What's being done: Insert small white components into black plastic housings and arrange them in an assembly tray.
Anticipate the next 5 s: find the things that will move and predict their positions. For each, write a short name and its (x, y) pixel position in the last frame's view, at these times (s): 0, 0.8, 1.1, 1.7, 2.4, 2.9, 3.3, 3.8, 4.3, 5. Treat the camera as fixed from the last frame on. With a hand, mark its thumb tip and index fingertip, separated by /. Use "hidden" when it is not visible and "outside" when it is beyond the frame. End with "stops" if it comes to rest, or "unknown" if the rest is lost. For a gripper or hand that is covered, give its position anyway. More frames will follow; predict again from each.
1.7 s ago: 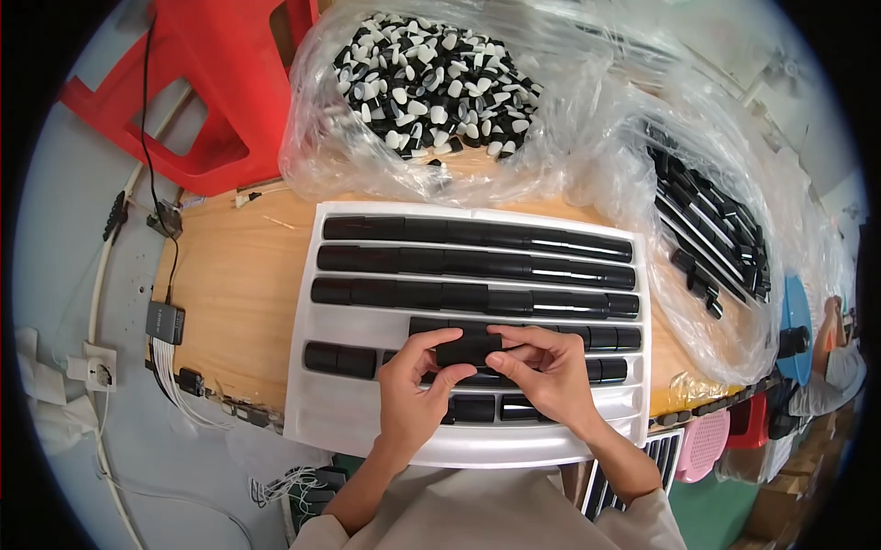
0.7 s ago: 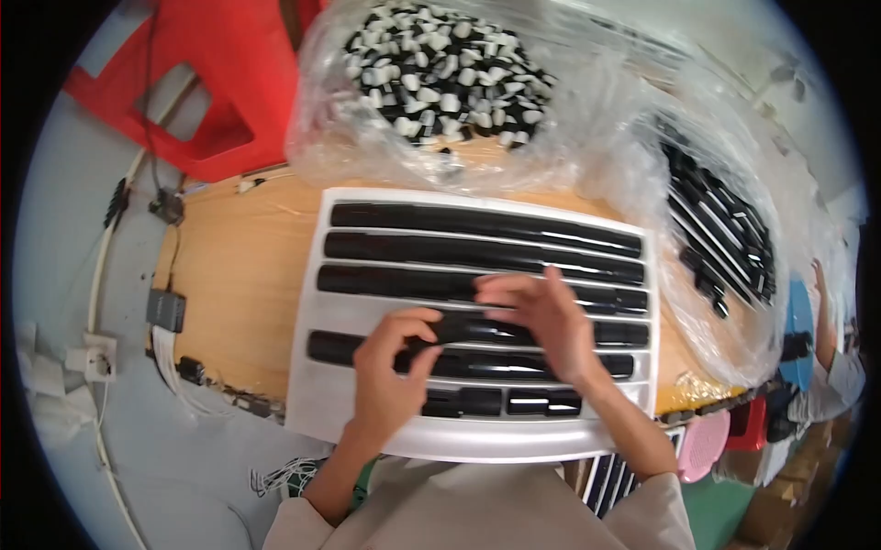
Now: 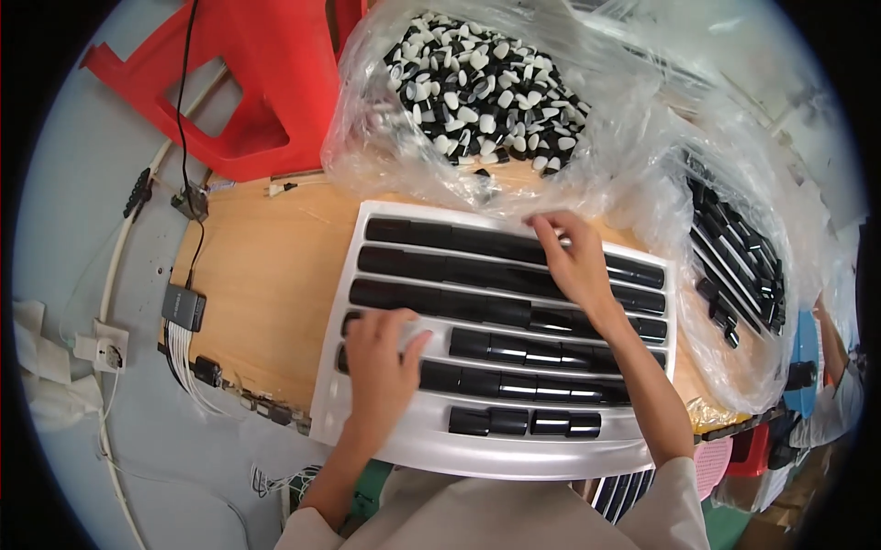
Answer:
black plastic housing: (471, 344) (434, 321) (477, 339) (513, 358) (495, 348) (413, 336) stops
black plastic housing: (508, 349) (508, 349) (508, 349) hidden hidden hidden (500, 346) (483, 341) (487, 339) (511, 357)
white component with black base: hidden (538, 212) (523, 336) hidden hidden hidden hidden hidden hidden hidden
white component with black base: hidden hidden hidden hidden hidden hidden hidden (499, 185) (517, 338) hidden
left hand: (427, 340)/(415, 321) (450, 342)/(444, 307) (470, 351)/(476, 323) (494, 362)/(506, 340) (470, 360)/(485, 341) (356, 370)/(361, 342) (525, 369)/(511, 334) (494, 350)/(491, 307) (488, 345)/(485, 321) (504, 358)/(506, 339)
right hand: (535, 219)/(529, 222) (531, 219)/(523, 205) (535, 338)/(536, 315) (552, 330)/(523, 334) (504, 351)/(488, 328) (424, 362)/(423, 331) (501, 168)/(509, 166) (493, 184)/(506, 177) (524, 333)/(527, 318) (525, 365)/(523, 337)

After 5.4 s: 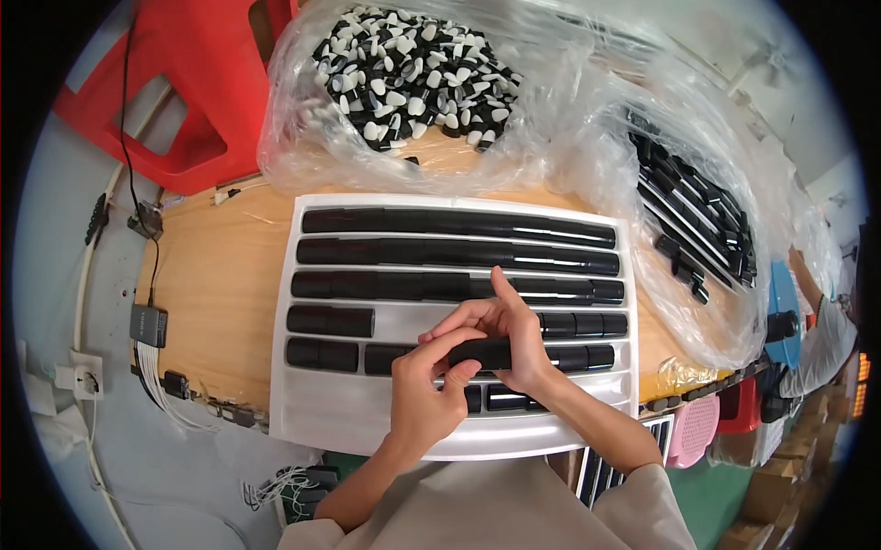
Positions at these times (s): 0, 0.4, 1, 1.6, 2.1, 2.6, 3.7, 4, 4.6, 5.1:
black plastic housing: (482, 353) (461, 339) (398, 322) stops
black plastic housing: hidden hidden hidden (479, 327) (431, 320) (417, 300) (488, 340) (458, 338) (442, 323) (445, 324)
white component with black base: hidden hidden hidden hidden (479, 129) (469, 298) hidden hidden hidden hidden
left hand: (478, 357)/(479, 340) (451, 352)/(461, 330) (350, 352)/(358, 318) (497, 346)/(493, 316) (448, 330)/(435, 285) (418, 303)/(421, 281) (480, 342)/(490, 319) (463, 345)/(472, 326) (395, 348)/(403, 314) (532, 352)/(528, 316)
right hand: (499, 267)/(435, 328) (472, 307)/(451, 306) (415, 340)/(413, 312) (475, 145)/(475, 134) (483, 133)/(483, 124) (487, 282)/(465, 270) (504, 264)/(448, 313) (483, 309)/(460, 309) (453, 345)/(460, 314) (481, 137)/(480, 128)

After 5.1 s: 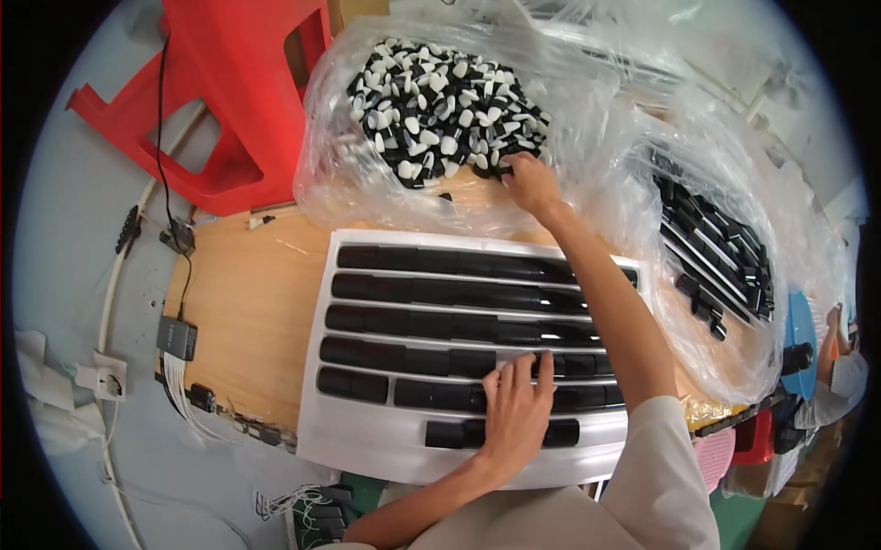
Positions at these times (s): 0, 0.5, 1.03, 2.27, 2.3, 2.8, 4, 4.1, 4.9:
black plastic housing: (540, 364) (490, 347) (453, 342) (523, 392) (524, 392) (526, 375) (514, 365) stops
black plastic housing: (578, 364) (578, 364) (578, 364) (578, 364) (578, 364) hidden (577, 375) (556, 372) (451, 348)
white component with black base: (505, 169) (557, 254) (509, 362) hidden hidden hidden hidden hidden hidden
white component with black base: hidden hidden hidden hidden hidden hidden (497, 158) (507, 154) (503, 354)
left hand: (550, 389)/(547, 355) (481, 352)/(489, 329) (450, 352)/(445, 319) (530, 401)/(525, 371) (530, 401)/(526, 372) (489, 391)/(505, 370) (573, 392)/(574, 372) (547, 379)/(540, 364) (461, 358)/(451, 325)
right hand: (506, 176)/(506, 166) (550, 250)/(557, 234) (511, 377)/(520, 352) (576, 317)/(493, 359) (576, 318)/(496, 361) (537, 390)/(540, 363) (484, 160)/(493, 154) (497, 152)/(501, 152) (513, 370)/(516, 337)

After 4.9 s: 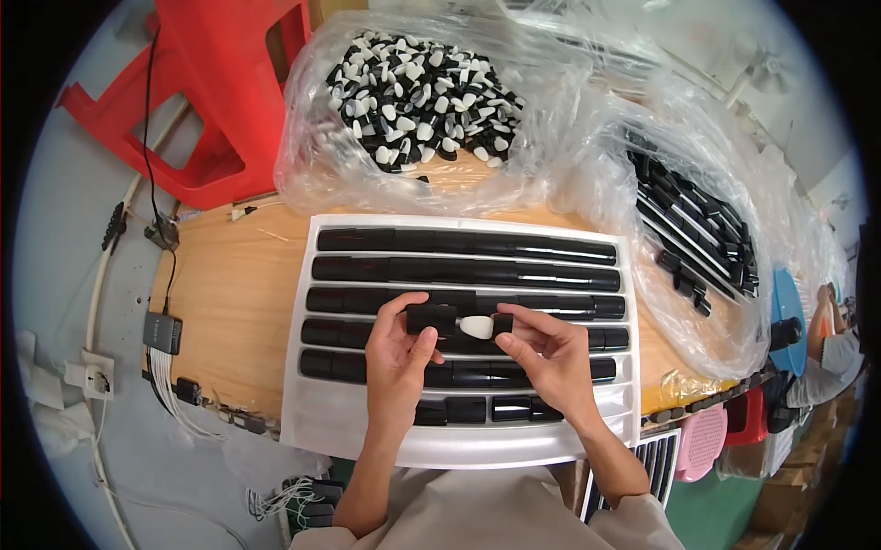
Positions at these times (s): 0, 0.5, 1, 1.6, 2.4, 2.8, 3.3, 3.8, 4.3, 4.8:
black plastic housing: (432, 320) (472, 331) (521, 366) (557, 344) (542, 338) stops
black plastic housing: (595, 338) (595, 338) (595, 338) (595, 338) (595, 338) (579, 334) (395, 308) (451, 316) (486, 336) (540, 356)
white component with black base: hidden hidden hidden hidden hidden (479, 142) (502, 156) (512, 325) hidden hidden
left hand: (442, 330)/(432, 298) (472, 337)/(465, 310) (520, 371)/(514, 340) (481, 375)/(503, 342) (585, 361)/(589, 329) (584, 367)/(587, 337) (396, 330)/(381, 296) (446, 321)/(437, 301) (477, 338)/(469, 320) (529, 354)/(522, 340)
right hand: (496, 341)/(497, 309) (490, 346)/(493, 313) (548, 287)/(483, 335) (555, 355)/(559, 333) (556, 189)/(554, 188) (481, 160)/(467, 143) (500, 173)/(502, 145) (514, 338)/(518, 311) (493, 360)/(497, 326) (563, 287)/(490, 331)

